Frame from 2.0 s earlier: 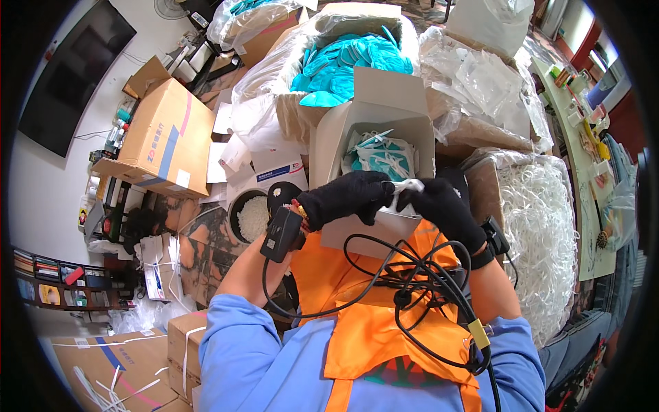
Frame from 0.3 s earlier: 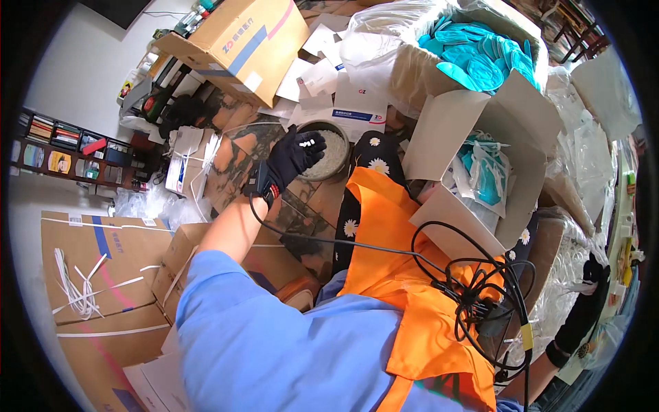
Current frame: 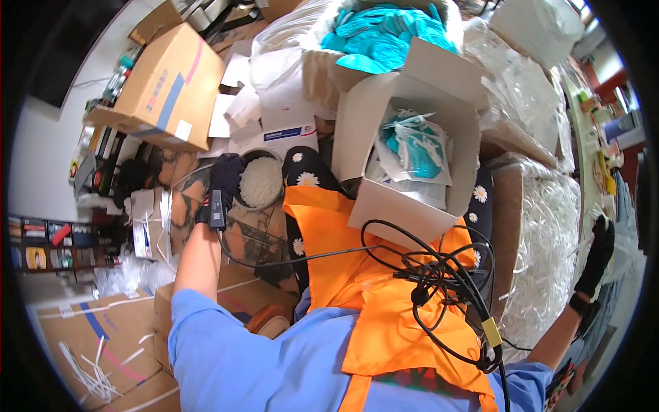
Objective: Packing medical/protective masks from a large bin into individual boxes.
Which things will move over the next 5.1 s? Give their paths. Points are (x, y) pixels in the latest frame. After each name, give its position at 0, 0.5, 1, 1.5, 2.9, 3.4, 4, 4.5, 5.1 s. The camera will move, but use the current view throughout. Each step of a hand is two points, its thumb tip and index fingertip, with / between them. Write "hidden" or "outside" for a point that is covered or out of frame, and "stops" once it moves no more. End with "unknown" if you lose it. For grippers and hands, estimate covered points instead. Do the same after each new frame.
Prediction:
small open white cardboard box: (412, 154) (412, 154) (417, 154) (420, 167) (439, 163) stops
bunch of white elastic straps: (601, 218) (576, 214) hidden hidden hidden hidden hidden hidden hidden
teal folded mask: hidden hidden hidden hidden (436, 135) (418, 88) (463, 126) (447, 135) (421, 76)
teal folded mask: hidden hidden hidden hidden (423, 190) (429, 177) (440, 157) (437, 173) (437, 179)
small bunch of teal folded masks: hidden hidden hidden hidden (430, 92) (426, 99) (465, 140) (453, 204) (453, 204)
left hand: (238, 159)/(239, 157) (418, 135)/(412, 122) (421, 145)/(413, 122) (414, 177)/(400, 137) (417, 123)/(405, 109) (406, 118)/(406, 116) (403, 114)/(403, 117) (411, 114)/(408, 111) (399, 98)/(403, 93)
right hand: (596, 226)/(600, 216) (574, 216)/(580, 207) (390, 233)/(392, 217) (391, 252)/(396, 238) (452, 174)/(464, 152) (455, 172)/(454, 160) (455, 169)/(459, 156) (456, 180)/(458, 167) (457, 182)/(459, 164)

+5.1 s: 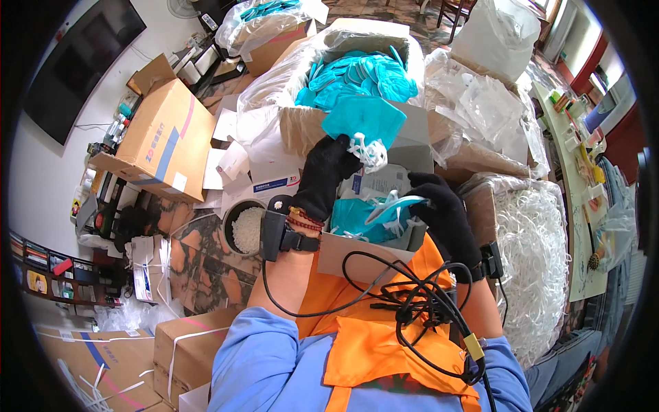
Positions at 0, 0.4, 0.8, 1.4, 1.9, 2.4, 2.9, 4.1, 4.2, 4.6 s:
teal folded mask: (364, 122) (363, 134) (341, 138) (364, 165) (351, 156) (342, 141) (387, 154) (372, 148) (379, 149) (349, 147)
teal folded mask: (395, 209) (396, 201) (411, 192) (385, 174) (364, 168) (355, 150) (394, 158) (377, 151) (384, 153) (355, 148)
left hand: (350, 144)/(355, 138) (350, 158)/(355, 152) (330, 155)/(336, 145) (370, 184)/(376, 168) (339, 172)/(348, 162) (329, 166)/(333, 149) (386, 184)/(383, 182) (358, 167)/(368, 179) (365, 168)/(374, 182) (332, 160)/(347, 167)
right hand: (415, 209)/(414, 193) (416, 197)/(414, 182) (430, 192)/(429, 177) (384, 208)/(386, 194) (412, 186)/(422, 176) (408, 199)/(413, 178) (401, 182)/(397, 176) (425, 163)/(432, 146) (408, 164)/(412, 147) (405, 193)/(406, 185)

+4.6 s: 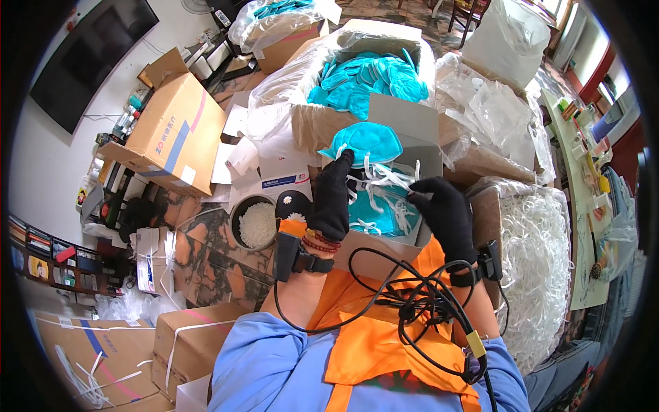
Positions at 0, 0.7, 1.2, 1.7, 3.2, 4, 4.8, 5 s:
teal folded mask: (362, 144) (409, 149) (439, 145) (461, 151) (424, 170) (460, 173) (405, 168) (407, 176)
teal folded mask: (368, 146) (413, 152) (445, 148) (465, 153) (427, 172) (464, 176) (409, 170) (410, 178)
left hand: (345, 156)/(360, 165) (402, 178)/(400, 165) (384, 178)/(389, 190) (341, 191)/(340, 201) (392, 182)/(397, 187) (373, 150)/(391, 155) (414, 199)/(422, 187) (412, 207)/(417, 197)
right hand: (414, 192)/(416, 184) (435, 157)/(426, 148) (463, 151)/(451, 144) (482, 157)/(475, 149) (411, 191)/(409, 192) (440, 187)/(437, 177) (422, 197)/(413, 211) (422, 199)/(414, 209)

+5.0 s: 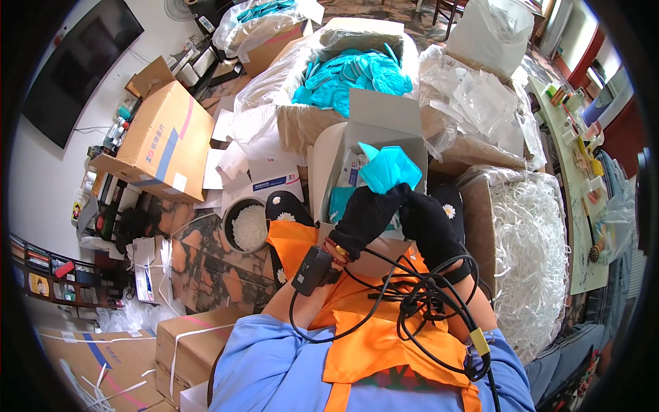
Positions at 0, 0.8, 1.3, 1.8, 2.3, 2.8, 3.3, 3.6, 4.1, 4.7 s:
teal folded mask: (390, 169) (372, 136) (356, 145) (359, 51) hidden hidden hidden hidden hidden hidden
teal folded mask: (393, 171) (374, 138) (358, 147) (361, 53) hidden hidden hidden hidden hidden hidden
bunch of white elastic straps: hidden (392, 199) (379, 185) (407, 148) (425, 151) (427, 173) (430, 186) (424, 190) (394, 277) (361, 304)
left hand: (397, 200)/(401, 190) (387, 147)/(402, 160) (368, 154)/(383, 152) (377, 62)/(394, 78) (418, 181)/(426, 186) (416, 195)/(423, 213) (417, 215)/(422, 227) (405, 206)/(394, 222) (375, 274)/(358, 285) (358, 324)/(367, 319)
right hand: (406, 191)/(399, 201) (464, 151)/(455, 149) (366, 188)/(368, 170) (403, 164)/(393, 162) (430, 132)/(410, 141) (438, 138)/(420, 146) (447, 129)/(429, 136) (417, 177)/(410, 170) (410, 274)/(402, 289) (399, 296)/(394, 306)

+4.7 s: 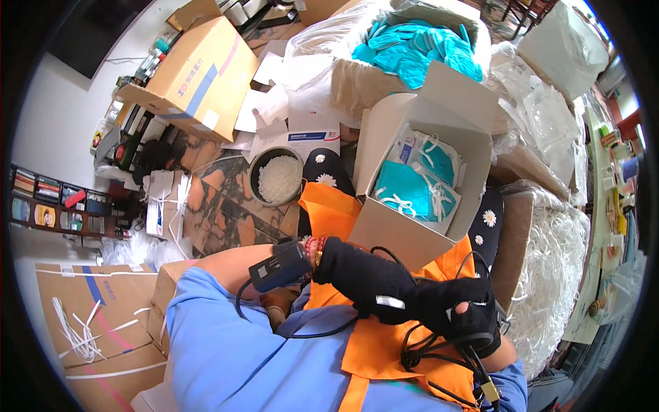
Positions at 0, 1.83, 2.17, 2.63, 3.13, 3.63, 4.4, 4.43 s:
small bunch of teal folded masks: (408, 191) (408, 191) (423, 195) (421, 199) (452, 150) (473, 150) (488, 159) (489, 159)
left hand: (384, 320)/(394, 316) (407, 141)/(410, 133) (400, 186)/(407, 164) (401, 182)/(404, 179) (423, 155)/(421, 131) (445, 143)/(440, 129) (449, 170)/(458, 151) (454, 170)/(464, 150)
right hand: (444, 310)/(432, 316) (590, 271)/(591, 265) (507, 189)/(509, 177) (434, 160)/(443, 148) (478, 137)/(476, 127) (473, 174)/(466, 162) (486, 170)/(480, 160) (487, 171)/(479, 162)

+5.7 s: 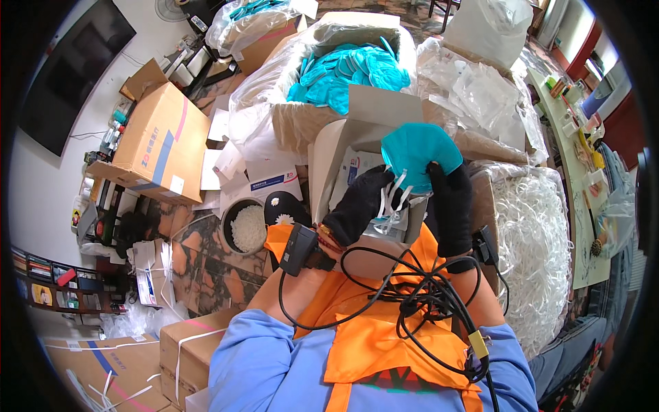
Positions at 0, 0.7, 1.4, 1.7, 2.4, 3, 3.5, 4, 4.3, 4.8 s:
small bunch of teal folded masks: (420, 157) (413, 146) (397, 172) (381, 225) (399, 175) (391, 174) (365, 42) hidden hidden hidden
bunch of white elastic straps: hidden hidden hidden hidden (400, 211) (422, 212) (472, 159) (457, 153) (405, 164) (427, 172)
left hand: (395, 184)/(400, 178) (402, 192)/(405, 185) (371, 185)/(370, 165) (342, 155)/(337, 159) (380, 190)/(388, 175) (407, 207)/(405, 192) (374, 61)/(376, 45) (405, 141)/(412, 130) (402, 164)/(414, 144) (422, 198)/(427, 195)
right hand: (433, 167)/(436, 155) (414, 171)/(412, 156) (386, 197)/(389, 190) (365, 260)/(364, 238) (389, 215)/(385, 230) (451, 168)/(442, 167) (483, 164)/(475, 165) (445, 159)/(438, 155) (387, 182)/(397, 164) (436, 135)/(422, 149)

